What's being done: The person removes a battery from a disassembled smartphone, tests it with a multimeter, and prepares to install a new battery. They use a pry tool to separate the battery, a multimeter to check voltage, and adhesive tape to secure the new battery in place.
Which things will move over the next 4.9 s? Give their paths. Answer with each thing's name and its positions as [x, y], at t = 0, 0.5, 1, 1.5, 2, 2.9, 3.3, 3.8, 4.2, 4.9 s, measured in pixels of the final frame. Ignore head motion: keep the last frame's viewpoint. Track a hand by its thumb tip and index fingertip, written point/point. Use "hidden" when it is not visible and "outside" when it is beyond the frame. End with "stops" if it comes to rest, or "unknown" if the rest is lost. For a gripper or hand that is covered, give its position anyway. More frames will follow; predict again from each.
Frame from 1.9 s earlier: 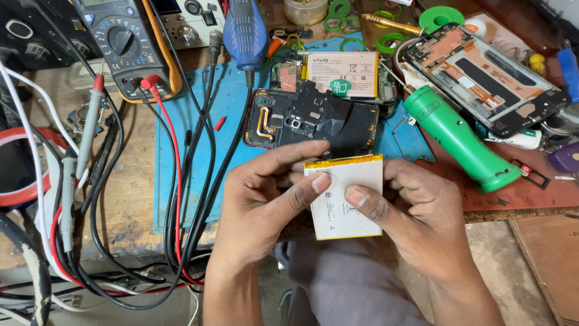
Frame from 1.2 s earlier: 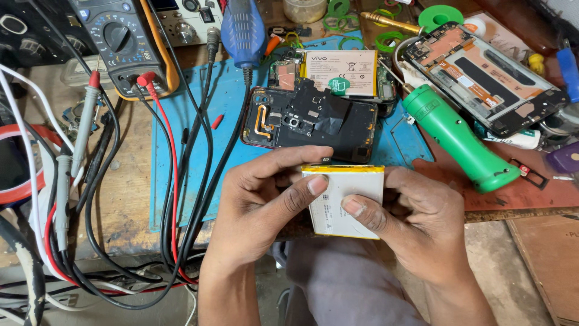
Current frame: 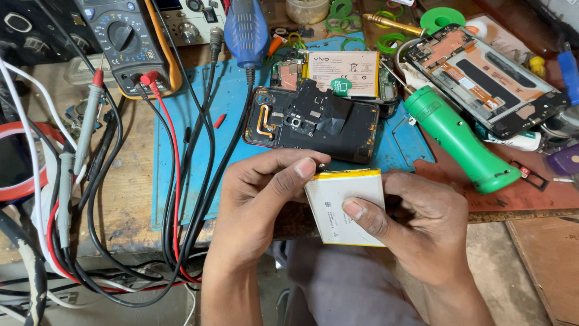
white phone battery with yellow edges: [346, 207] [348, 208] [350, 208] [334, 161] [313, 173] [318, 178] [317, 176] [316, 176] [326, 178] [339, 177]
left hand: [304, 164]/[321, 162] [305, 177]/[317, 161] [310, 177]/[317, 151] [331, 204]/[335, 149] [292, 178]/[313, 160] [301, 180]/[319, 178] [299, 179]/[319, 168] [298, 178]/[317, 167] [311, 181]/[325, 176] [295, 166]/[330, 175]
right hand: [351, 208]/[354, 192] [354, 208]/[358, 195] [356, 204]/[361, 190] [388, 180]/[375, 157] [388, 173]/[389, 149] [385, 177]/[388, 173] [392, 175]/[386, 164] [389, 181]/[388, 163] [399, 177]/[395, 156] [371, 193]/[371, 179]

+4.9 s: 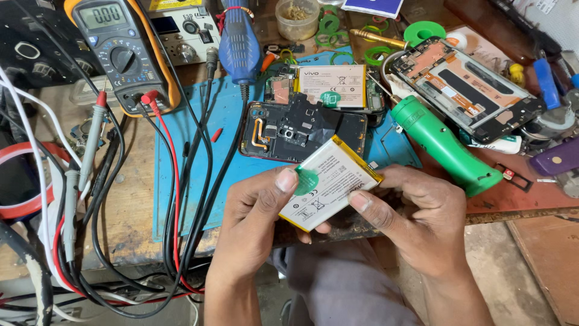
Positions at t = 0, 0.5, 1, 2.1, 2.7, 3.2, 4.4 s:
white phone battery with yellow edges: [327, 184] [347, 198] [344, 196] [312, 175] [189, 166] [189, 170] [190, 171]
left hand: [284, 175]/[319, 182] [329, 210]/[333, 204] [333, 211]/[331, 206] [299, 195]/[300, 177] [167, 181]/[163, 149] [168, 187]/[163, 155] [168, 188]/[165, 155]
right hand: [358, 199]/[358, 185] [377, 187]/[374, 173] [361, 199]/[364, 166] [369, 202]/[385, 150] [366, 127]/[375, 84] [360, 93]/[347, 39] [465, 41]/[475, 7]

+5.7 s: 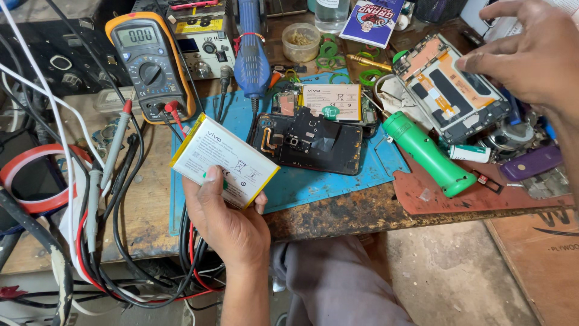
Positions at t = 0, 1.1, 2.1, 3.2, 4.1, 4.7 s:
white phone battery with yellow edges: [225, 160] [263, 184] [289, 178] [274, 177] [275, 176] [293, 189]
opened phone frame with copper and orange internals: [451, 89] [270, 180] [268, 170] [262, 170] [263, 169] [276, 177]
left hand: [209, 170]/[208, 147] [245, 174]/[265, 152] [251, 184]/[233, 128] [252, 186]/[229, 127] [259, 186]/[230, 125] [276, 194]/[257, 130]
right hand: [468, 64]/[489, 17] [310, 160]/[316, 143] [303, 185]/[310, 152] [290, 183]/[304, 155] [293, 183]/[313, 136] [307, 143]/[314, 95]

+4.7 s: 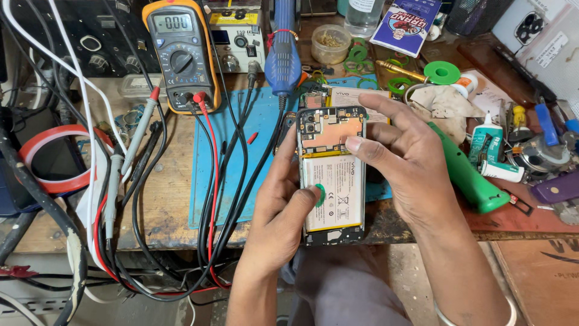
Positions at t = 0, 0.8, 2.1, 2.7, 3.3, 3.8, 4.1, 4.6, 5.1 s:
white phone battery with yellow edges: [332, 190] [334, 198] [349, 145] [405, 165] [475, 142] [486, 108] [475, 120] [481, 119] [481, 119]
opened phone frame with copper and orange internals: [332, 176] [336, 182] [296, 160] [295, 163] [294, 162] [277, 158] [255, 159] [234, 164] [232, 167]
black phone back housing: [288, 127] [288, 127] [288, 127] [288, 127] [288, 127] [288, 127] [288, 127] [288, 127] [336, 145]
left hand: [316, 193]/[300, 128] [317, 195]/[306, 131] [274, 177]/[252, 132] [297, 171]/[260, 126] [276, 160]/[255, 126] [200, 184]/[233, 132] [164, 222]/[210, 137] [152, 243]/[185, 150] [149, 242]/[186, 150]
right hand: [353, 145]/[362, 98] [374, 177]/[362, 143] [385, 145]/[385, 139] [416, 177]/[435, 134] [480, 167]/[522, 133] [496, 122]/[495, 103] [473, 127]/[473, 109] [376, 184]/[380, 163] [360, 183]/[355, 166]

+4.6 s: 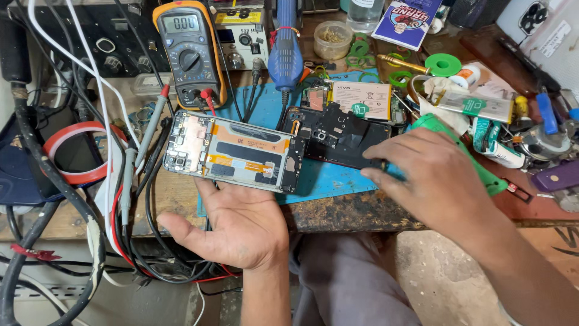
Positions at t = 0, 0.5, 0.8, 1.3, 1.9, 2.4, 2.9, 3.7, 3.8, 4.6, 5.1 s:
opened phone frame with copper and orange internals: [234, 152] [233, 154] [235, 155] [236, 155] [275, 163] [320, 175] [333, 178] stops
black phone back housing: [337, 137] [333, 138] [347, 118] [348, 105] [352, 108] stops
red adhesive tape roll: [82, 153] [82, 153] [82, 153] [82, 153] [82, 153] [82, 153] [82, 153] [90, 147] [92, 146] [85, 131] [24, 77]
white tissue scrap: [106, 193] [106, 193] [106, 193] [106, 193] [106, 193] [106, 193] [106, 193] [106, 193] [106, 193] [112, 136] [96, 111]
left hand: [158, 220]/[190, 139] [156, 219]/[190, 139] [158, 220]/[191, 142] [161, 216]/[192, 141] [197, 208]/[236, 139] [242, 204]/[280, 150] [94, 198]/[80, 180] [98, 176]/[94, 161] [100, 176]/[95, 161] [101, 149]/[88, 148] [49, 124]/[49, 111]
right hand: [370, 173]/[374, 154] [355, 172]/[350, 157] [370, 148]/[366, 133] [380, 127]/[373, 107] [318, 209]/[337, 127] [339, 215]/[371, 125] [350, 211]/[377, 132] [351, 208]/[374, 136] [351, 207]/[374, 137] [347, 206]/[379, 141] [346, 207]/[377, 142]

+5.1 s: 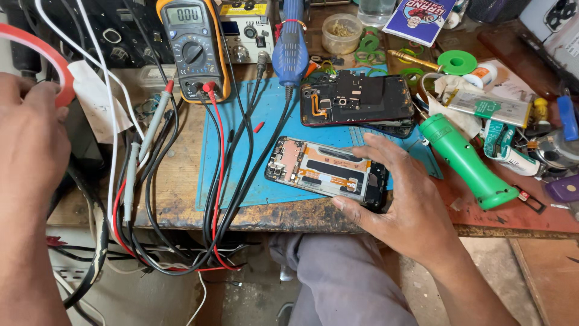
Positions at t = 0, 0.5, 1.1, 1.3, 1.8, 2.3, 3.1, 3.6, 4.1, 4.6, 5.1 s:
red adhesive tape roll: [23, 68] [11, 101] [87, 154] [64, 173] [94, 231] [281, 272] [336, 270] [306, 291] [319, 303] stops
white tissue scrap: [98, 101] [91, 113] [140, 133] [145, 141] [119, 135] stops
left hand: [49, 114]/[49, 101] [50, 121]/[40, 100] [102, 188]/[93, 154] [71, 207]/[64, 172] [29, 295]/[63, 252] [233, 293]/[246, 258] [305, 289]/[275, 266] outside/[323, 293] outside/[342, 298] outside/[341, 303] outside/[339, 302]
right hand: [340, 203]/[374, 135] [343, 203]/[372, 147] [150, 213]/[134, 178] [155, 179]/[151, 155] [148, 158]/[146, 127] [327, 271]/[316, 248] [370, 289]/[368, 265] outside/[403, 303] outside/[420, 323] outside/[413, 314] outside/[414, 304]

